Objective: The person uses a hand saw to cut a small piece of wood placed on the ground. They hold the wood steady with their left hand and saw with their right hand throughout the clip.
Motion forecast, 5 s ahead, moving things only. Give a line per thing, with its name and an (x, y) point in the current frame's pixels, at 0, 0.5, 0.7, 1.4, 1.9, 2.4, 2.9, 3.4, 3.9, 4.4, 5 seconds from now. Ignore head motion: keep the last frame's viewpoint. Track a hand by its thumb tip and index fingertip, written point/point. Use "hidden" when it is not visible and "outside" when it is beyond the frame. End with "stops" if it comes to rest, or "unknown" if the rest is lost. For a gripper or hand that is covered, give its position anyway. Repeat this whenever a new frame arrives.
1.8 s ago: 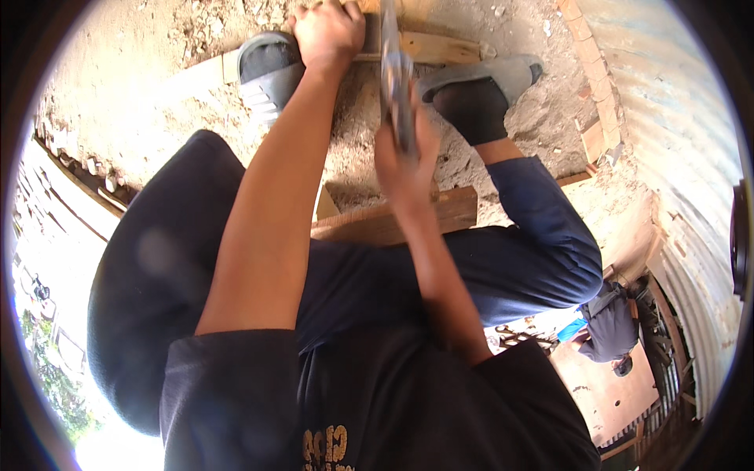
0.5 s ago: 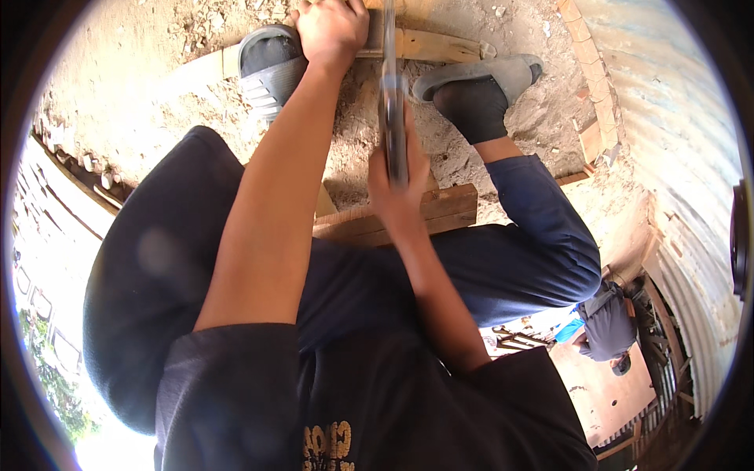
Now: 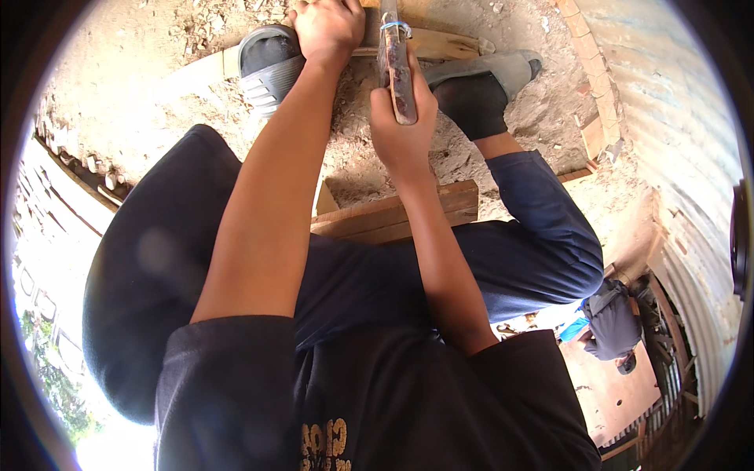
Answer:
hand saw with blue band on handle: (394, 33) (388, 101) (395, 29) (394, 74) (392, 42) (392, 112) (399, 65) (449, 98) (428, 127) (418, 118) (410, 86)
left hand: outside/(335, 9) outside/(333, 9) (348, 1)/(336, 11) outside/(332, 9) (343, 2)/(327, 10) outside/(330, 9) outside/(325, 2) outside (369, 43)/outside (378, 53)/outside (381, 43)/(360, 0)
right hand: (388, 116)/(405, 66) (386, 142)/(402, 97) (389, 115)/(403, 67) (388, 141)/(405, 88) (382, 125)/(402, 73) (379, 157)/(406, 108) (396, 133)/(410, 83) (436, 162)/(455, 123) (418, 197)/(440, 156) (407, 185)/(427, 143) (403, 139)/(424, 101)

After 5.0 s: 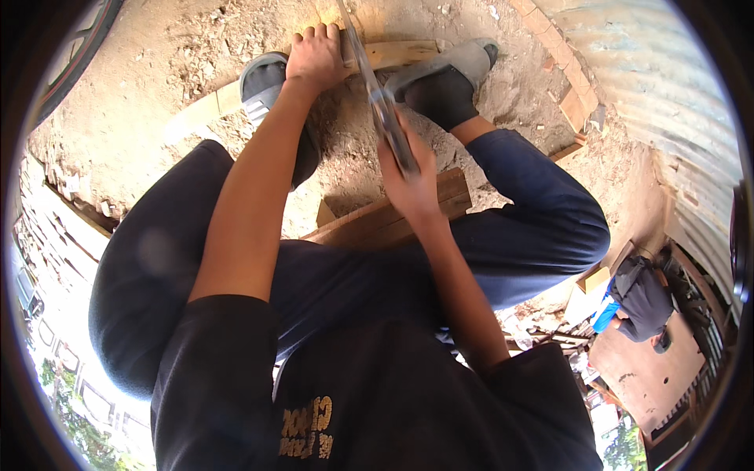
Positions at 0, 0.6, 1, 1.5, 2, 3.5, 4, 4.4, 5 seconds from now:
hand saw with blue band on handle: (376, 89) (372, 88) (380, 106) (368, 67) (372, 85) (400, 138) (391, 148) (390, 145) (382, 137)
small dark wood block: (333, 51) (331, 54) (336, 52) (334, 50) (336, 52) (330, 53) (329, 51) (321, 52) (306, 56)
left hand: (353, 65)/(327, 31) (352, 66)/(330, 36) (352, 66)/(332, 32) (346, 61)/(330, 33) (348, 64)/(328, 32) (328, 70)/(325, 45) (331, 62)/(323, 36) (330, 65)/(317, 32) (316, 71)/(302, 41)
right hand: (380, 138)/(391, 101) (377, 130)/(386, 104) (383, 145)/(395, 116) (372, 111)/(380, 87) (375, 135)/(384, 106) (409, 208)/(420, 169) (401, 215)/(406, 177) (401, 212)/(404, 176) (395, 205)/(392, 165)

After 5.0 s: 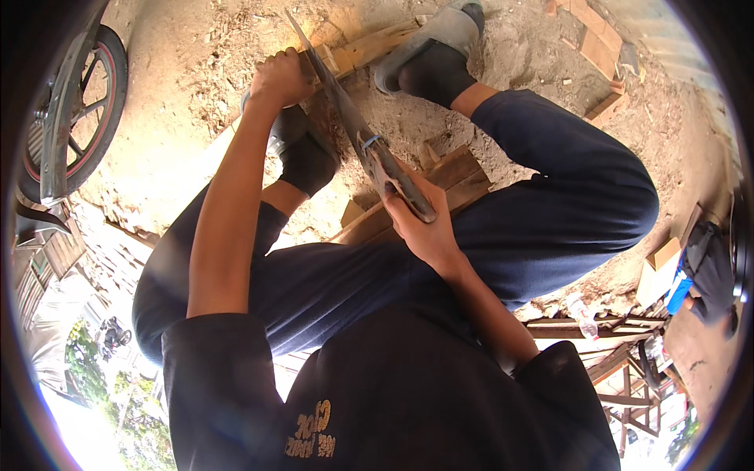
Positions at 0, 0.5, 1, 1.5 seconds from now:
hand saw with blue band on handle: (363, 133) (366, 146) (355, 116) (363, 140)

